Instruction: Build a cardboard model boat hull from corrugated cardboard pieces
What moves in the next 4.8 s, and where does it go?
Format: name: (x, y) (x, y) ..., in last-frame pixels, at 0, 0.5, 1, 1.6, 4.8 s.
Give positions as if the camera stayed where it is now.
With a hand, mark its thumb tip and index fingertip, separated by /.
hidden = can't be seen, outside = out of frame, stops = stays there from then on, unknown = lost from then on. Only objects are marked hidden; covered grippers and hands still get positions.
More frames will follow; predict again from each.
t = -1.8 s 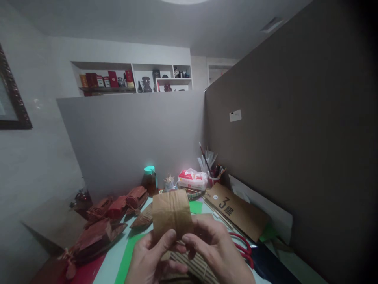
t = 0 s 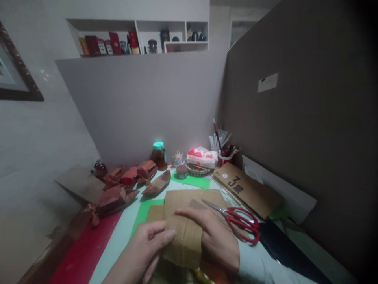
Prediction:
curved brown cardboard canopy piece: (183, 240) (151, 240) (148, 243) (145, 238) (73, 225)
left hand: (177, 228)/(176, 248) (147, 240)/(142, 255) (143, 255)/(141, 226) (139, 258)/(143, 223) (52, 221)/(73, 218)
right hand: (195, 227)/(175, 214) (168, 243)/(153, 225) (150, 268)/(144, 226) (146, 267)/(140, 230) (164, 193)/(151, 183)

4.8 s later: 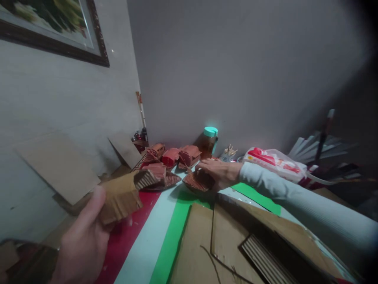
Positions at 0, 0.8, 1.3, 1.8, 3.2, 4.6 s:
curved brown cardboard canopy piece: (120, 198) outside outside outside outside (117, 267)
corrugated cardboard boat hull: (199, 181) (145, 268) (145, 269) (134, 272) outside (128, 268)
left hand: (102, 187)/(121, 188) outside unknown
right hand: (212, 192)/(197, 173) outside/(142, 234) outside/(157, 234) outside/(161, 237) outside/(120, 264) (150, 245)/(140, 241)

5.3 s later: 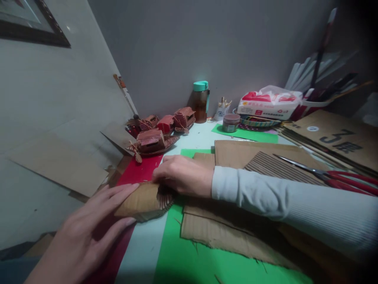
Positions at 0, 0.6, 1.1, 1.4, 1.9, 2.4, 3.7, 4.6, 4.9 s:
curved brown cardboard canopy piece: (141, 200) (139, 198) (139, 198) (140, 196) (135, 201) (137, 198) (139, 204) (130, 214) (129, 214)
corrugated cardboard boat hull: (150, 207) (143, 211) (140, 214) (139, 212) (136, 216) (131, 208) (130, 230) (120, 241) (123, 245)
left hand: (131, 219)/(132, 188) (133, 209)/(136, 180) (127, 205)/(134, 181) (123, 202)/(133, 180) (120, 205)/(134, 188) (94, 198)/(105, 177) (115, 187)/(117, 193) (116, 218)/(117, 234) (110, 226)/(119, 236)
right hand: (165, 181)/(156, 184) (149, 203)/(141, 184) (149, 200)/(140, 180) (149, 199)/(141, 183) (146, 205)/(137, 188) (152, 202)/(142, 181) (164, 188)/(124, 194) (146, 239)/(122, 195) (154, 235)/(113, 203)

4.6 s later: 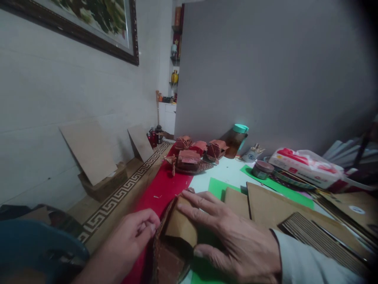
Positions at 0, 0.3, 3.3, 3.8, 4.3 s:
curved brown cardboard canopy piece: (182, 224) (185, 225) (187, 217) (182, 215) hidden
corrugated cardboard boat hull: (173, 248) (179, 253) (195, 227) (191, 227) hidden
left hand: (162, 222)/(156, 238) (150, 227)/(153, 241) unknown
right hand: (196, 256)/(176, 203) (205, 255)/(173, 208) (206, 211)/(191, 205) (197, 207)/(192, 209) (205, 198)/(195, 200)

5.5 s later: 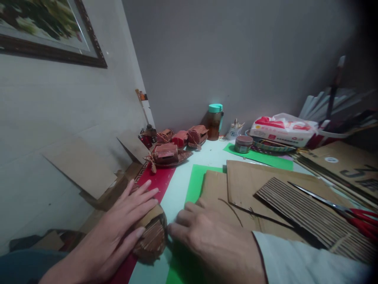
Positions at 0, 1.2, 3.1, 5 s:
curved brown cardboard canopy piece: (149, 217) (134, 214) (140, 199) (144, 194)
corrugated cardboard boat hull: (150, 235) (144, 230) (133, 193) (131, 190)
left hand: (141, 226)/(160, 200) (111, 216)/(125, 202) unknown
right hand: (185, 239)/(181, 238) (143, 220)/(129, 210) (134, 230)/(135, 206) (147, 219)/(146, 204)

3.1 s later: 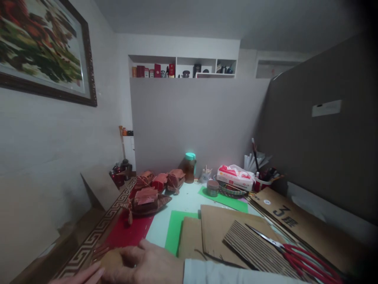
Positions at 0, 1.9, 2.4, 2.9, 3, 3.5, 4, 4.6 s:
curved brown cardboard canopy piece: (111, 263) (118, 255) (118, 262) (119, 270) (120, 272) outside outside (101, 281)
corrugated cardboard boat hull: (100, 256) (100, 252) (106, 273) outside outside outside stops
right hand: outside/(103, 276) outside/(118, 270) unknown

